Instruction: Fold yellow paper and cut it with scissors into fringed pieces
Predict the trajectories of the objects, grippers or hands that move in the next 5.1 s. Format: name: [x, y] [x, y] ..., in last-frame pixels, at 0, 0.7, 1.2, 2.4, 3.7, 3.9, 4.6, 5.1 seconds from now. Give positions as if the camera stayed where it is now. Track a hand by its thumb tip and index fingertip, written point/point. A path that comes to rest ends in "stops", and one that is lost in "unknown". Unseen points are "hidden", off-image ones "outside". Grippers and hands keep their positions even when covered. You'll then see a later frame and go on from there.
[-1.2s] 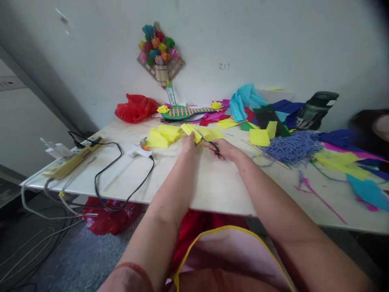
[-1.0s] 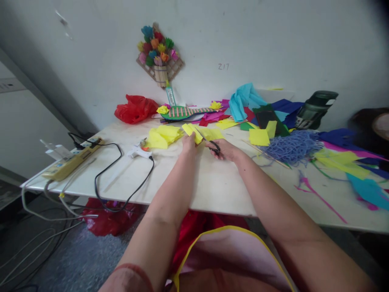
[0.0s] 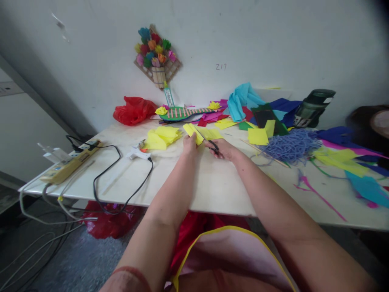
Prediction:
right hand: [205, 142]/[207, 148] [204, 143]/[207, 148] [206, 141]/[206, 147] [205, 141]/[208, 147] [203, 145]/[211, 139] [203, 146]/[209, 135] [207, 140]/[206, 145] [207, 139]/[209, 146]

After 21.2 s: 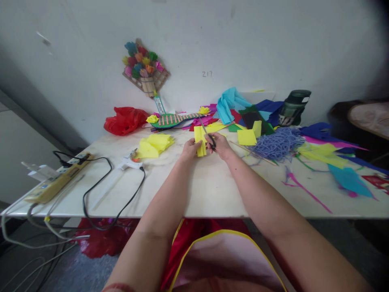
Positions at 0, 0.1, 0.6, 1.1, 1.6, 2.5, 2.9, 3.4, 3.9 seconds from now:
black-handled scissors: [209, 137] [210, 137] [221, 135] [221, 141] [219, 142] [230, 145] stops
left hand: [205, 141]/[203, 140] [205, 141]/[203, 140] [201, 140]/[199, 140] [198, 137]/[197, 142] [196, 137]/[196, 142] [205, 139]/[202, 137] [198, 137]/[197, 142] [200, 140]/[196, 133] [204, 142]/[199, 143]
right hand: [204, 137]/[206, 137] [205, 136]/[206, 136] [218, 139]/[222, 139] [222, 144]/[226, 142] [222, 145]/[223, 143] [208, 140]/[210, 144] [209, 140]/[210, 143] [209, 139]/[210, 141] [209, 138]/[210, 140]

